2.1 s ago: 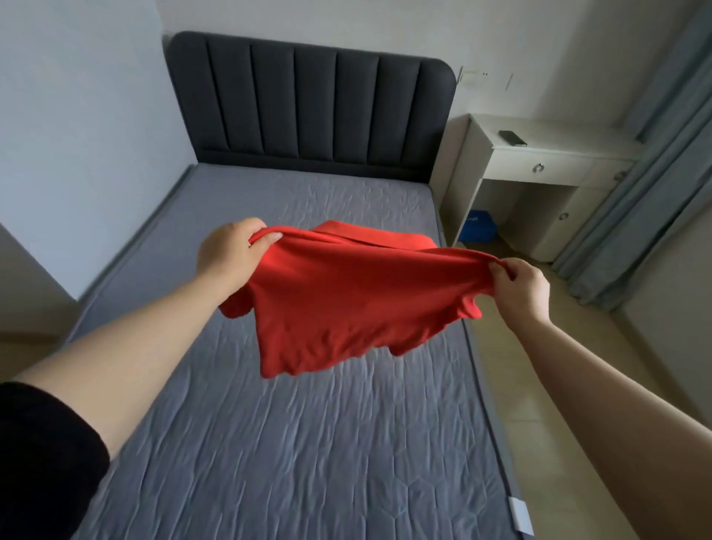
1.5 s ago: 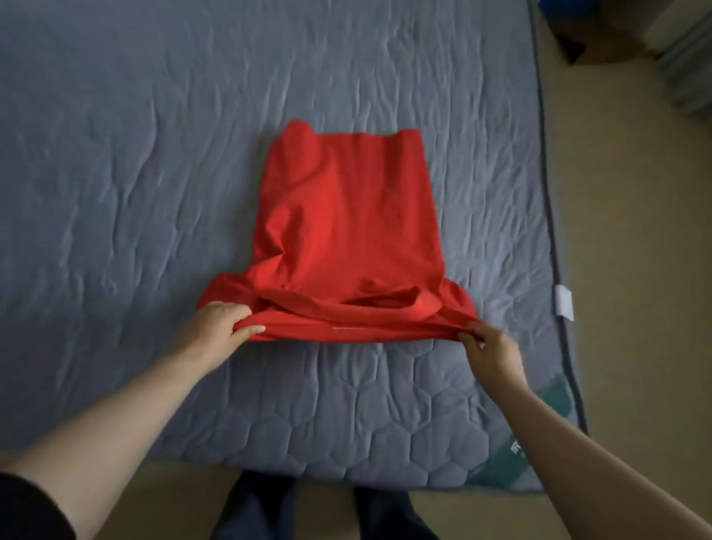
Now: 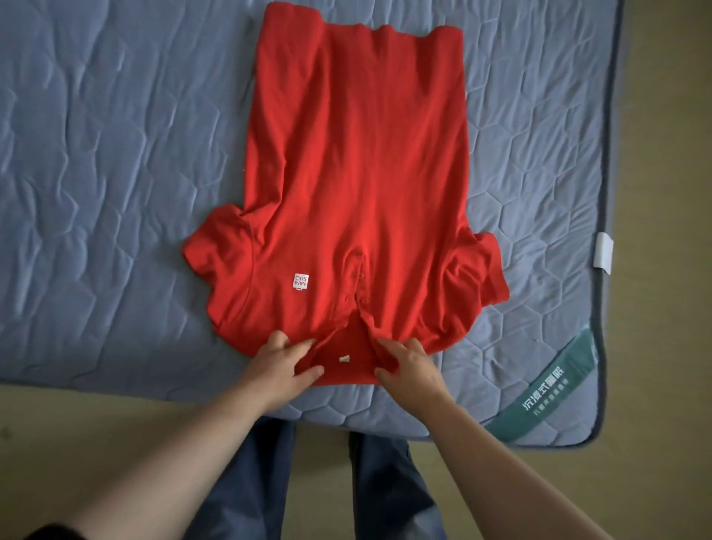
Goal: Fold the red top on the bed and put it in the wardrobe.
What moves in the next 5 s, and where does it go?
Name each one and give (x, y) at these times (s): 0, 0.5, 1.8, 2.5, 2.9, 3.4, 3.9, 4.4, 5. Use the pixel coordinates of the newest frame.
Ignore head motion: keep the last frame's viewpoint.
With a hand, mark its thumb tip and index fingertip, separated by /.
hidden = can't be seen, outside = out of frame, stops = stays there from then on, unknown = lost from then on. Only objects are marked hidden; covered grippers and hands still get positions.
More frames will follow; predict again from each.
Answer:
red polo shirt: (354, 200) (362, 206) (391, 176) (359, 191) (359, 191) (330, 179) (322, 183) (304, 186) (314, 208)
left hand: (320, 365)/(310, 331) (376, 295)/(375, 295) (503, 214)/(497, 217) (315, 229)/(318, 228) (194, 251)/(176, 261) (198, 270)/(190, 262) (175, 287)/(162, 281) (154, 290)/(135, 288) (157, 274)/(149, 274)
right hand: (376, 369)/(380, 333) (489, 297)/(499, 312) (508, 281)/(530, 283) (398, 269)/(390, 259) (262, 260)/(262, 249) (203, 204)/(210, 210) (203, 228)/(219, 229) (191, 215)/(185, 208) (240, 124)/(249, 132)

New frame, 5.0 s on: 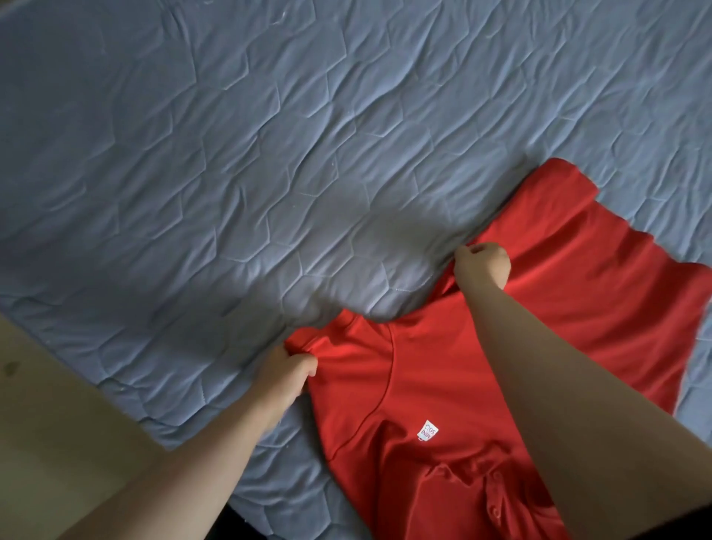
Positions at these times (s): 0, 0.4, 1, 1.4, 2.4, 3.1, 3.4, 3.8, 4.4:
red polo shirt: (489, 373) (534, 340) (533, 382) (533, 382) (562, 404) (555, 333) (552, 327) (542, 342) (540, 407)
left hand: (314, 371)/(308, 369) (349, 369)/(343, 356) (465, 467)/(480, 435) (373, 506)/(430, 452) (419, 525)/(417, 528) (573, 265)/(583, 218) (471, 325)/(430, 293) (454, 343)/(428, 333) (421, 392)/(397, 372)
right hand: (465, 248)/(463, 254) (444, 264)/(443, 260) (560, 445)/(550, 442) outside outside outside (618, 449)/(659, 450) (605, 471)/(602, 481) (642, 538)/outside

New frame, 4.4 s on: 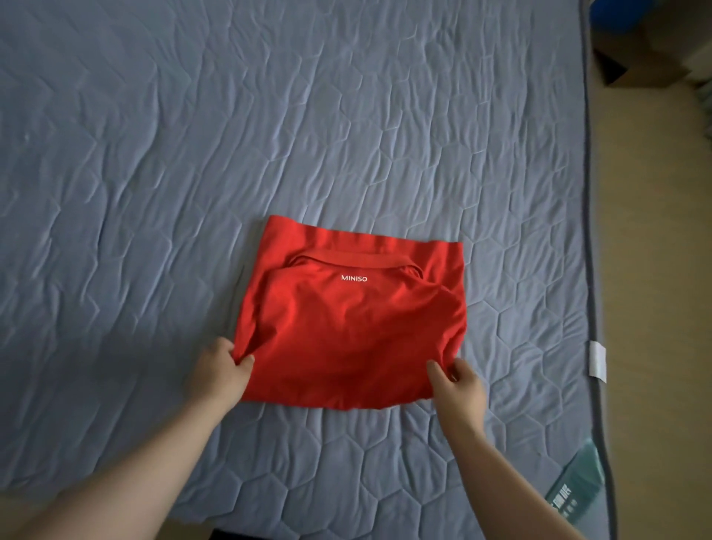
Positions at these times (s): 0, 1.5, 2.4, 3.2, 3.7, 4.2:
red polo shirt: (350, 317) (292, 324) (329, 265) outside hidden hidden
left hand: (251, 354)/(232, 350) (247, 368)/(242, 376) (285, 248)/(271, 265) unknown
right hand: (432, 363)/(438, 380) (327, 369)/(327, 378) (339, 273)/(348, 279) unknown

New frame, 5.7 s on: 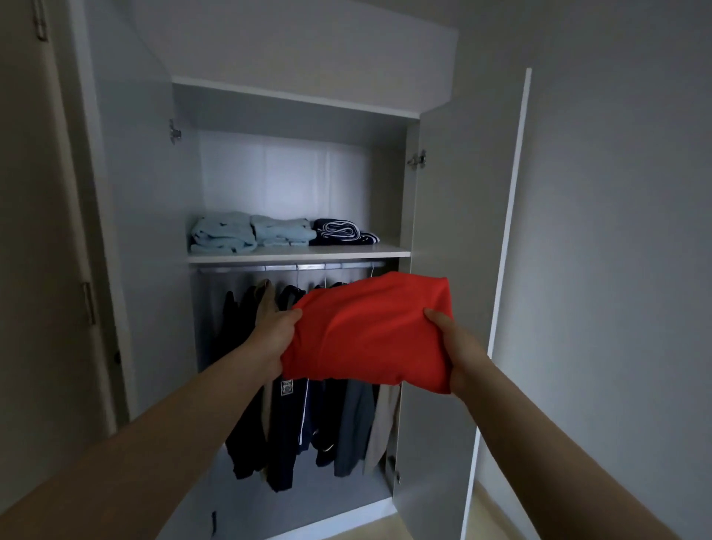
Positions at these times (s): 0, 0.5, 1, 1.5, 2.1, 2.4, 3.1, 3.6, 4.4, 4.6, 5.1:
red polo shirt: (369, 332) (367, 273) (375, 228) (375, 215) (386, 221) (384, 234) stops
white wardrobe door, right-hinged: (458, 273) (458, 273) (458, 273) (458, 273) (458, 273) (458, 273) (458, 273) (458, 273) (458, 273) (458, 273) (470, 230)
left hand: (299, 309)/(292, 305) (327, 255)/(332, 262) (348, 214)/(352, 218) (358, 204)/(356, 202) (373, 210)/(372, 207) (377, 213)/(374, 209) (372, 208)/(370, 204) (365, 215)/(365, 210) (389, 236)/(387, 231) (417, 243)/(415, 238) (452, 250)/(447, 246)
right hand: (419, 309)/(420, 321) (393, 256)/(393, 265) (395, 220)/(393, 225) (391, 208)/(390, 212) (397, 215)/(404, 220) (394, 223)/(406, 231) (383, 214)/(393, 212) (383, 215)/(392, 210) (424, 235)/(426, 230) (463, 237)/(463, 231) (491, 251)/(497, 246)

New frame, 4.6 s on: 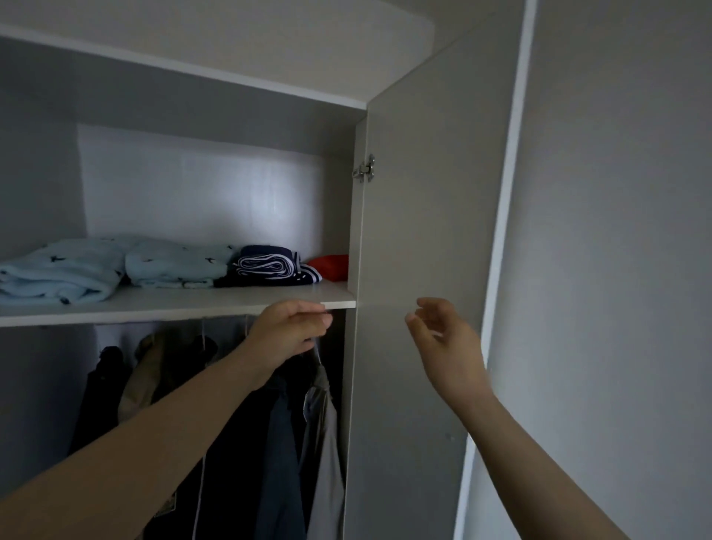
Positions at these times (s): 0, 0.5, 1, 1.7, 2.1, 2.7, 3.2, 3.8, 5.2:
white wardrobe door, right-hinged: (428, 267) (416, 288) (387, 294) (300, 273) (291, 259) (192, 301) stops
white wardrobe door, left-hinged: hidden hidden outside outside outside outside outside outside (63, 253)
left hand: (328, 321)/(327, 309) (389, 344)/(383, 330) (323, 372)/(321, 359) (133, 351)/(137, 344) (117, 336)/(117, 331) (101, 348)/(101, 343) outside outside (168, 334)/(155, 301)
right hand: (412, 314)/(416, 300) (469, 342)/(480, 328) (400, 347)/(409, 338) (211, 317)/(217, 318) (191, 305)/(196, 296) (166, 309)/(173, 293) outside outside (232, 320)/(237, 305)

